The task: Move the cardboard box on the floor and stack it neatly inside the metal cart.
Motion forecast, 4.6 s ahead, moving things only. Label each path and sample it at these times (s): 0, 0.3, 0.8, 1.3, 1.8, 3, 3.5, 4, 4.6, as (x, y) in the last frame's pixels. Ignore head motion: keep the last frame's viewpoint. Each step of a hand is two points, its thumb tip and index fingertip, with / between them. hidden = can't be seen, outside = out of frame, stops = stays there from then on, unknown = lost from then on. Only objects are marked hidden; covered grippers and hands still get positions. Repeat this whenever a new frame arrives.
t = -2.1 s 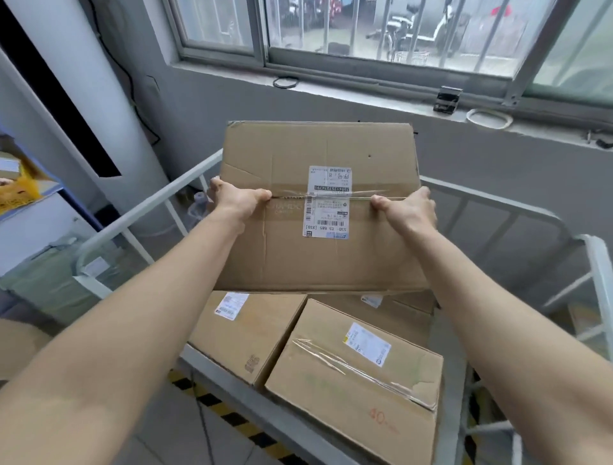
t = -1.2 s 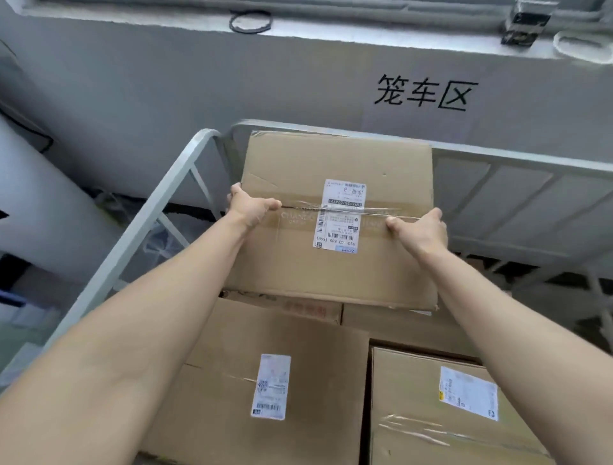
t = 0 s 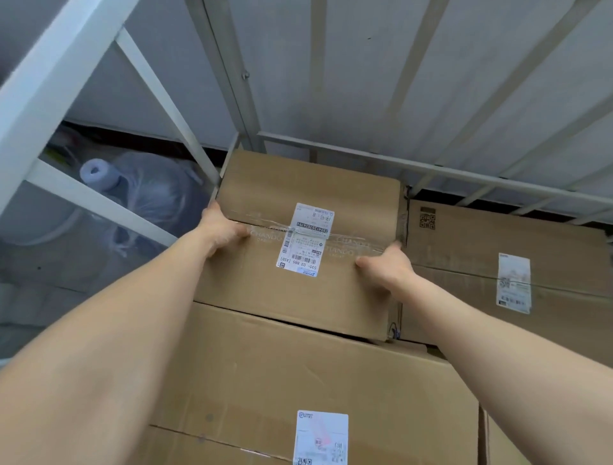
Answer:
cardboard box with white shipping label and clear tape: (302, 244) (301, 245) (314, 228) stops
left hand: (252, 230)/(226, 203) (253, 237)/(229, 208) (436, 136)/(423, 44) unknown
right hand: (362, 257)/(395, 246) (371, 254)/(391, 239) outside unknown

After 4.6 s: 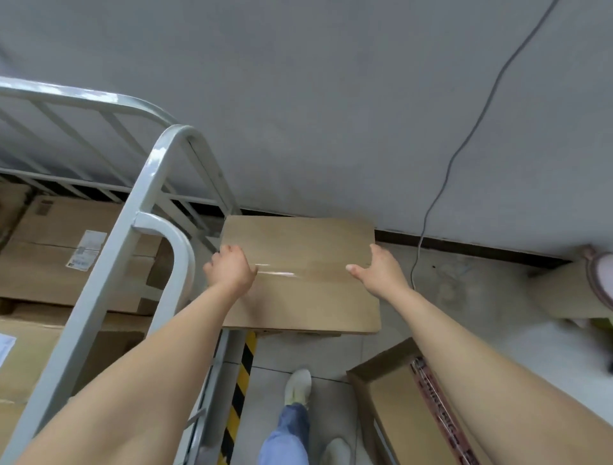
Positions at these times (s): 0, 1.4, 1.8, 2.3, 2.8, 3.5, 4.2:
cardboard box printed BOOST: (302, 273) (438, 166) outside outside outside outside outside
left hand: (255, 262)/(235, 249) (407, 158)/(186, 132) unknown
right hand: (346, 265)/(373, 244) outside unknown

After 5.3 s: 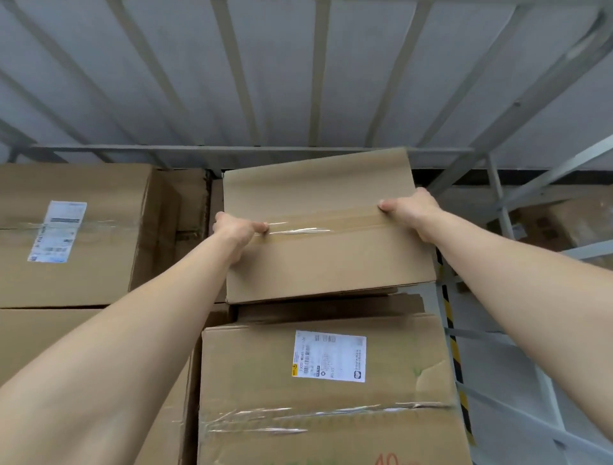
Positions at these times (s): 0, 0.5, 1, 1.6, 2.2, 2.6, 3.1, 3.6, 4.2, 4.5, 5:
cardboard box printed BOOST: (326, 226) (317, 245) (314, 244) (311, 238) (251, 225) (249, 222) (240, 208) stops
cardboard box with green print and red 40: (326, 398) (326, 398) (326, 398) (326, 398) (326, 398) (326, 398) (326, 398) (326, 398) (331, 397) (329, 394) (328, 378)
left hand: (269, 222)/(227, 218) (273, 246)/(240, 239) (287, 225)/(265, 193) (274, 226)/(248, 202) (217, 246)/(186, 237) (208, 251)/(184, 234) (219, 207)/(205, 177) (266, 371)/(233, 332) (251, 447)/(197, 437) (254, 421)/(194, 413) (248, 397)/(197, 380)
right hand: (378, 200)/(405, 196) (368, 231)/(380, 221) (371, 244)/(392, 258) (342, 245)/(348, 248) (280, 221)/(294, 207) (274, 224)/(287, 210) (279, 206)/(288, 175) (376, 352)/(384, 302) (405, 408)/(440, 377) (409, 404)/(455, 372) (405, 391)/(451, 353)

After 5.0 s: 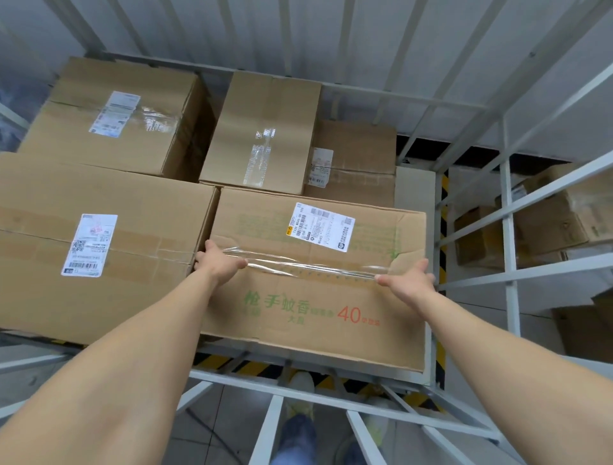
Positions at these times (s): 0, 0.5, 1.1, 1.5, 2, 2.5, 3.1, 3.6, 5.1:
cardboard box with green print and red 40: (316, 273) (334, 248) stops
small worn SF cardboard box with white label: (565, 209) (565, 209) (565, 209) (565, 209) (565, 209) (565, 209) (565, 209) (548, 207) outside
left hand: (246, 260)/(206, 243) (304, 206)/(293, 172) unknown
right hand: (379, 277)/(427, 258) (381, 220)/(404, 191) unknown

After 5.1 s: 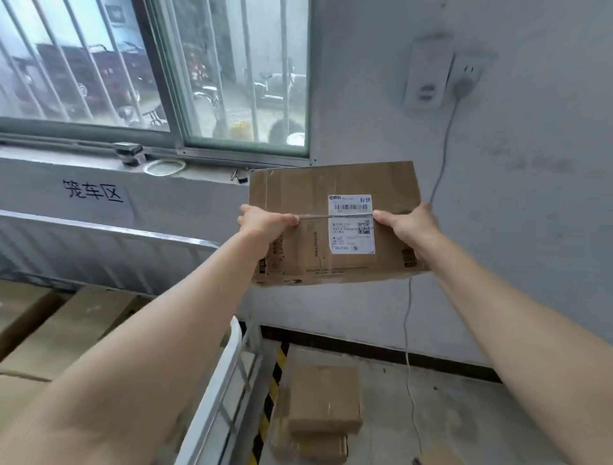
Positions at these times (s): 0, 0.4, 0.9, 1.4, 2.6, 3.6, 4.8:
small worn SF cardboard box with white label: (335, 223) (189, 203) (105, 259) (134, 312) (133, 347) (141, 357) (141, 357)
left hand: (299, 214)/(254, 210) (118, 207)/(67, 219) (42, 266)/(10, 304) (94, 319)/(70, 353) (99, 349)/(76, 360) (152, 266)/(145, 228) (424, 436)/(427, 408)
right hand: (372, 210)/(406, 207) (202, 179)/(248, 170) (105, 223)/(139, 209) (130, 274)/(149, 259) (134, 316)/(138, 310) (180, 248)/(191, 212) outside

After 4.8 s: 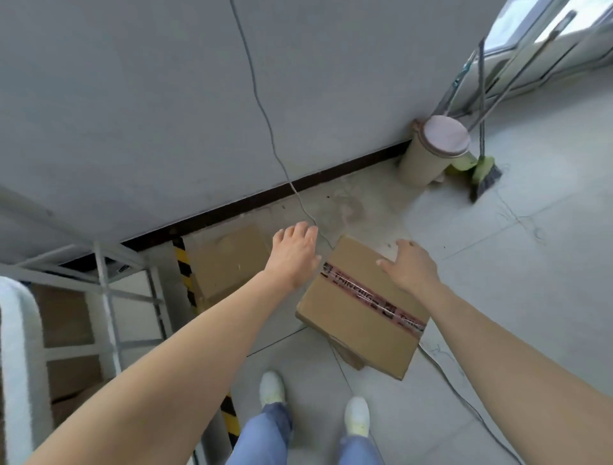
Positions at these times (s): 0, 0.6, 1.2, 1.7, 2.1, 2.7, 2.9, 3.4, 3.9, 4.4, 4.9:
cardboard box with red printed tape: (366, 305) (372, 304) (408, 299) outside hidden hidden hidden hidden hidden hidden hidden
left hand: (320, 251)/(315, 224) (347, 285)/(321, 262) (375, 272)/(325, 253) (454, 165)/(279, 165) unknown
right hand: (378, 258)/(398, 243) (400, 314)/(420, 323) (446, 298)/(463, 303) outside unknown

